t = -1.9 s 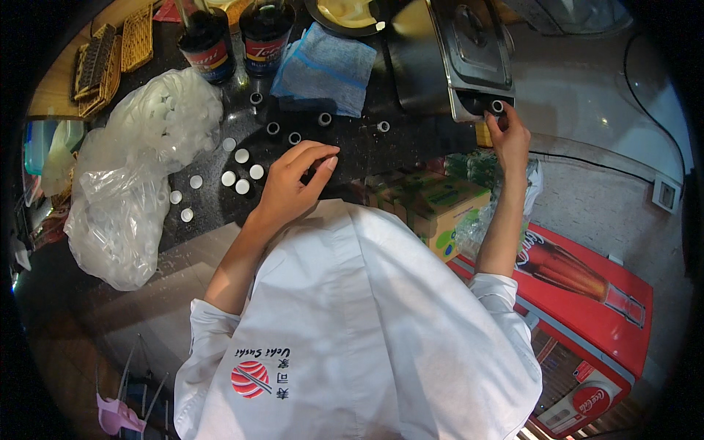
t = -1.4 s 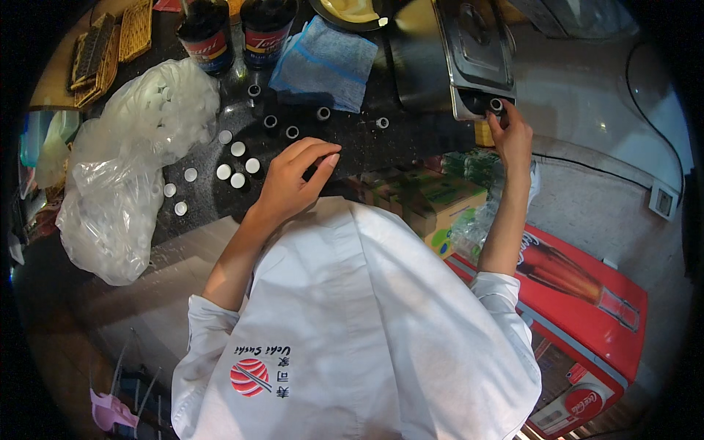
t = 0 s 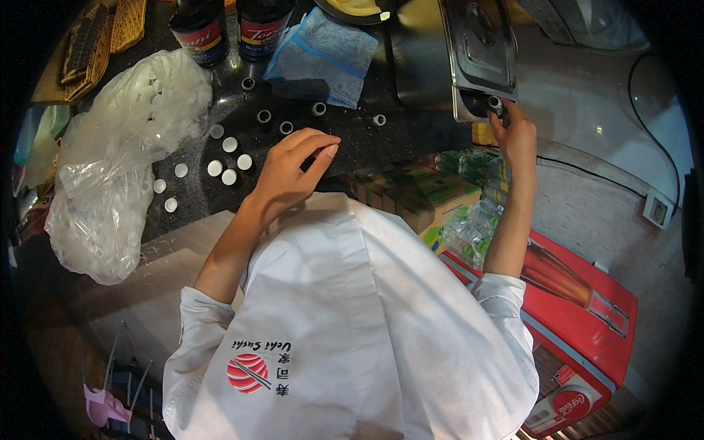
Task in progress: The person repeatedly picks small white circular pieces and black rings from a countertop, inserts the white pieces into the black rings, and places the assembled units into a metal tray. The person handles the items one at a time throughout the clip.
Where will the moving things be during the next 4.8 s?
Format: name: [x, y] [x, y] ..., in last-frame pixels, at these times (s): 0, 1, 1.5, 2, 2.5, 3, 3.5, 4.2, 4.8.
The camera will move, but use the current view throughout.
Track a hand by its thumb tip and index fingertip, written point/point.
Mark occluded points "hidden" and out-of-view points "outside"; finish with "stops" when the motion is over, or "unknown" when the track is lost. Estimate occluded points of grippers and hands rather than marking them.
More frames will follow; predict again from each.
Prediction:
small bottle of dark sauce: [497, 109] [499, 121] [390, 146] [312, 158] [303, 147] [318, 156] [320, 167] [322, 177] [333, 177]
translucent inner bottle plug: hidden hidden hidden hidden hidden [350, 149] [333, 169] [336, 181] [350, 173]
left hand: [332, 151]/[335, 142] [324, 165]/[325, 154] [344, 171]/[347, 133] [304, 169]/[298, 142] [301, 160]/[291, 134] [321, 170]/[312, 145] [326, 183]/[313, 158] [330, 190]/[315, 165] [340, 191]/[326, 160]
right hand: [492, 114]/[502, 100] [483, 121]/[489, 124] [370, 156]/[389, 130] [316, 168]/[316, 132] [345, 135]/[336, 114] [341, 161]/[337, 128] [331, 182]/[319, 153] [341, 192]/[324, 165] [349, 188]/[342, 158]

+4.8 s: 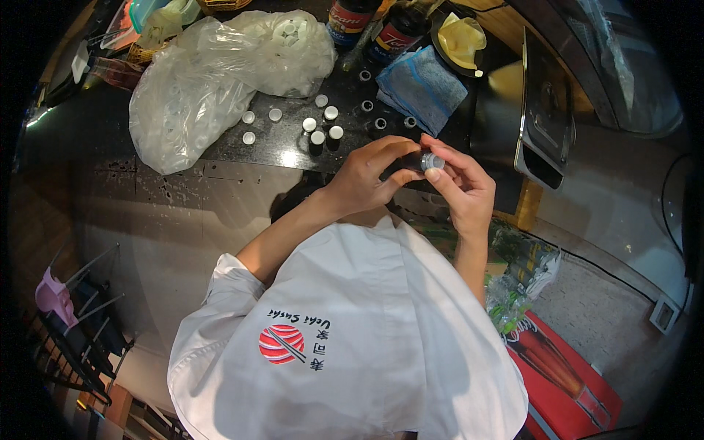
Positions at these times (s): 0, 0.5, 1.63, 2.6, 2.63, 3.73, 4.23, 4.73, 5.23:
small bottle of dark sauce: [417, 162] [365, 178] [360, 154] [391, 156] [390, 157] [433, 185] [467, 157] [493, 190] [505, 141]
translucent inner bottle plug: [433, 162] [374, 177] [368, 151] [402, 153] [401, 155] hidden hidden hidden hidden
white screw cap: [375, 150] [375, 150] [375, 150] [429, 142] [421, 146] [460, 163] [506, 145] [547, 170] [562, 145]
left hand: [416, 178]/[416, 148] [367, 190]/[371, 166] [359, 165]/[366, 141] [386, 170]/[392, 142] [386, 170]/[392, 142] [410, 181]/[438, 192] [450, 170]/[472, 154] [472, 171]/[501, 198] [490, 165]/[507, 128]
right hand: [428, 174]/[432, 147] [397, 177]/[401, 161] [404, 155]/[413, 147] [416, 155]/[430, 140] [411, 158]/[424, 144] [459, 187]/[465, 163] [497, 179]/[500, 142] [537, 185]/[521, 148] [532, 164]/[548, 144]

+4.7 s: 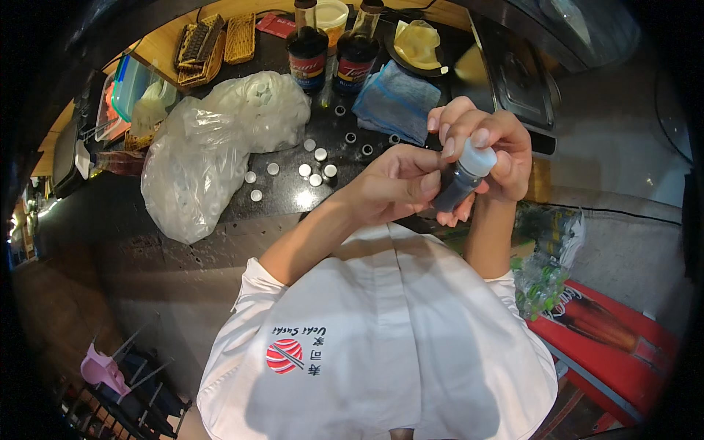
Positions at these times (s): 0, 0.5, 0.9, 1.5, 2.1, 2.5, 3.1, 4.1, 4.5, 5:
small bottle of dark sauce: [458, 187] [459, 137] [470, 165] [472, 154] [457, 155] [436, 150] [437, 178] [444, 207] [463, 186] [461, 190]
white screw cap: [479, 157] [488, 125] [500, 146] [503, 139] [486, 145] [465, 141] [461, 176] [479, 181] [488, 184] [487, 185]
left hand: [429, 178]/[476, 190] [455, 163]/[461, 123] [434, 137]/[475, 162] [475, 179]/[465, 126] [462, 181]/[463, 126] [440, 170]/[443, 137] [435, 189]/[442, 161] [443, 169]/[469, 203] [451, 175]/[472, 173] [448, 160]/[481, 193]
right hand: [498, 167]/[470, 140] [490, 148]/[499, 123] [510, 173]/[507, 145] [500, 161]/[510, 138] [474, 164]/[490, 147] [466, 160]/[468, 141] [459, 187]/[458, 159] [481, 228]/[465, 197] [492, 200]/[490, 168] [495, 205]/[486, 174]

